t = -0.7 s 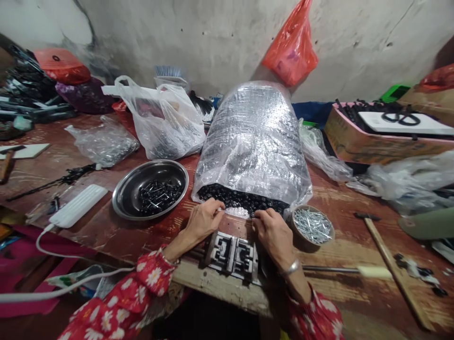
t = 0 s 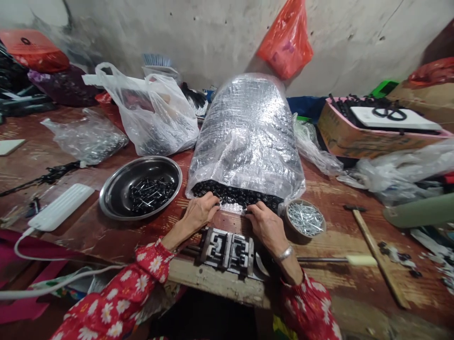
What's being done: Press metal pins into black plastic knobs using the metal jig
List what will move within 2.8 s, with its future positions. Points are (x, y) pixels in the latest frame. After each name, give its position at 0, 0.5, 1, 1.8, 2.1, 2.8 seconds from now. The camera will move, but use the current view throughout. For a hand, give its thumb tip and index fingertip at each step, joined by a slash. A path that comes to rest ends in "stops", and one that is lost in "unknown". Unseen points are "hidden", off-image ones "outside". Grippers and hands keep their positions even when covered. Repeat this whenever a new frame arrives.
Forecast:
first bunch of metal pins: hidden hidden (315, 210) (241, 237) (228, 243) hidden
left hand: (218, 206)/(219, 204) (215, 207)/(220, 204) (216, 206)/(219, 202) (232, 237)/(238, 241) (216, 248)/(226, 250) (220, 253)/(231, 253)
right hand: (250, 213)/(248, 214) (301, 217)/(295, 217) (317, 209)/(314, 210) (250, 233)/(249, 233) (237, 238)/(234, 238) (238, 243)/(234, 246)

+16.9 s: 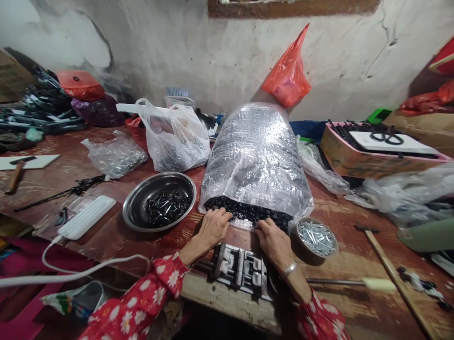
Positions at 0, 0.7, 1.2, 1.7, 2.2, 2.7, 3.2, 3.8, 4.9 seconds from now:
left hand: (228, 222)/(230, 221) (222, 264)/(229, 265) (225, 270)/(231, 269) (228, 247)/(232, 244) (234, 220)/(235, 221) (228, 238)/(232, 234) (226, 258)/(235, 256) (226, 255)/(235, 253) (225, 256)/(232, 252)
right hand: (259, 228)/(258, 231) (263, 283)/(252, 274) (258, 280)/(252, 273) (265, 267)/(259, 261) (268, 230)/(261, 231) (272, 255)/(267, 245) (260, 265)/(255, 264) (256, 260)/(255, 267) (311, 234)/(308, 237)

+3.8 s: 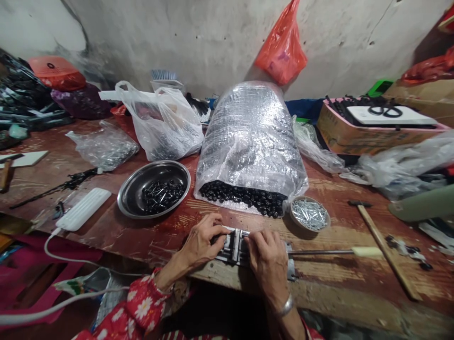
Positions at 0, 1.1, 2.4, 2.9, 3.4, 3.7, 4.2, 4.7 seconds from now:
second bunch of metal pins: hidden hidden hidden (297, 205) (261, 231) (244, 244) (237, 250) hidden
left hand: (222, 235)/(230, 233) (221, 236)/(228, 233) (220, 237)/(228, 232) (220, 237)/(228, 233) (242, 245)/(245, 236) (239, 249)/(244, 250) (231, 252)/(236, 253) (226, 249)/(236, 253)
right hand: (250, 238)/(250, 244) (304, 211)/(302, 215) (299, 206)/(296, 207) (304, 201)/(300, 204) (271, 226)/(268, 231) (250, 239)/(248, 246) (244, 245)/(241, 252) (239, 234)/(236, 239)

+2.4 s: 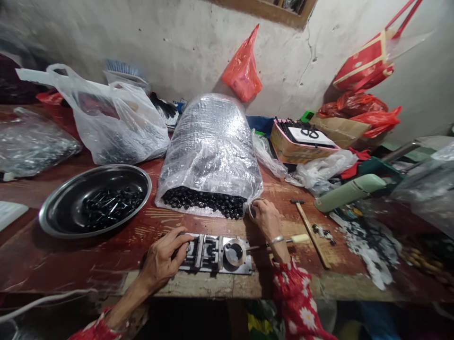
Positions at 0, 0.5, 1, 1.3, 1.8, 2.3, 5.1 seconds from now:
second bunch of metal pins: hidden (254, 206) (222, 233) (206, 247) (199, 255) hidden hidden
left hand: (183, 245)/(192, 239) (183, 245)/(192, 239) (204, 249)/(208, 240) (202, 253)/(206, 254) (193, 259)/(198, 259) (189, 256)/(199, 258) (186, 259)/(191, 238)
right hand: (256, 207)/(253, 208) (259, 203)/(256, 205) (231, 227)/(229, 232) (212, 242)/(210, 249) (206, 248)/(203, 256) (202, 239)/(199, 244) unknown

